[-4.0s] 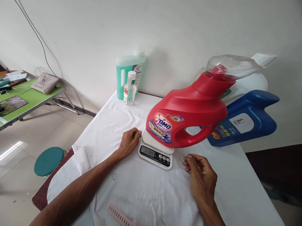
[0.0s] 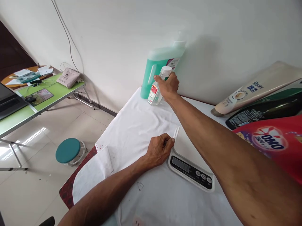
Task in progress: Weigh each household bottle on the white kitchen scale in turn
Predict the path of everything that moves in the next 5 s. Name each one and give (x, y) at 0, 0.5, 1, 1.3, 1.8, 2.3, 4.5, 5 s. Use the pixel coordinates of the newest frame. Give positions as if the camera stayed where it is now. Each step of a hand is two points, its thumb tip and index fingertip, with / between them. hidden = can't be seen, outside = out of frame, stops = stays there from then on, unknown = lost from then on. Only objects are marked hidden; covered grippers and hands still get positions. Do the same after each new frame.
small clear bottle with white cap: (158, 89) (165, 89) (244, 126) (245, 138) (233, 136) (234, 135) hidden hidden
right hand: (154, 77)/(162, 75) (165, 77)/(169, 81) (256, 106)/(277, 124) (261, 122)/(277, 138) (245, 123)/(251, 133) outside/(293, 181) unknown

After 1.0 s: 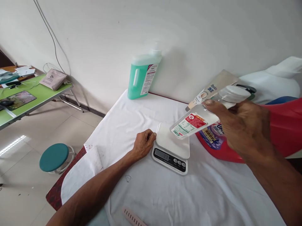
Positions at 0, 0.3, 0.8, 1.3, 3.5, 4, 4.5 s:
small clear bottle with white cap: (201, 117) (203, 127) (196, 126) (197, 126) hidden hidden (196, 105)
right hand: (204, 101)/(217, 114) (208, 113)/(219, 124) (199, 114)/(205, 122) (238, 148)/(232, 155) unknown

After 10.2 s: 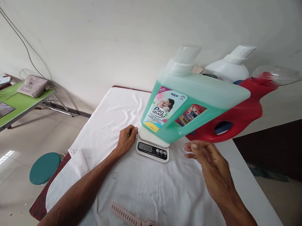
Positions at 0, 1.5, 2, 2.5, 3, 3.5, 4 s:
large green detergent bottle: (187, 105) hidden (256, 143) (252, 144) stops
left hand: (137, 127)/(136, 135) (138, 127)/(136, 136) (139, 128)/(135, 137) (129, 116)/(130, 124) (122, 95)/(125, 99) (188, 102)/(177, 90) unknown

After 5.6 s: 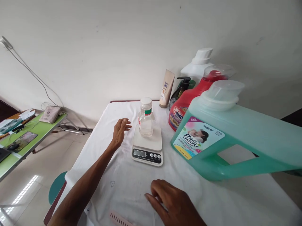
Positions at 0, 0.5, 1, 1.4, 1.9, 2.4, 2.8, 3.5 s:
left hand: (127, 118)/(130, 120) (127, 123)/(129, 126) (133, 121)/(132, 115) (129, 110)/(124, 106) (129, 122)/(132, 125) (132, 124)/(134, 129) (131, 123)/(134, 129) (154, 129)/(142, 112)
right hand: (151, 189)/(158, 198) (136, 181)/(144, 186) stops

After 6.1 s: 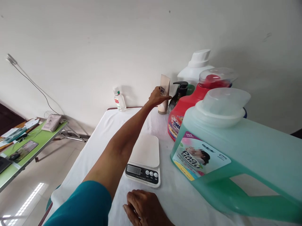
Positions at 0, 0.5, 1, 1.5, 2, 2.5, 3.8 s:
beige squeeze tube: (164, 94) (152, 96) (138, 129) (138, 128) stops
left hand: (173, 98)/(162, 88) (160, 101)/(150, 90) (148, 139)/(140, 118) (141, 141)/(132, 115) (119, 134)/(122, 134) (121, 135)/(123, 135) (124, 138)/(124, 137)

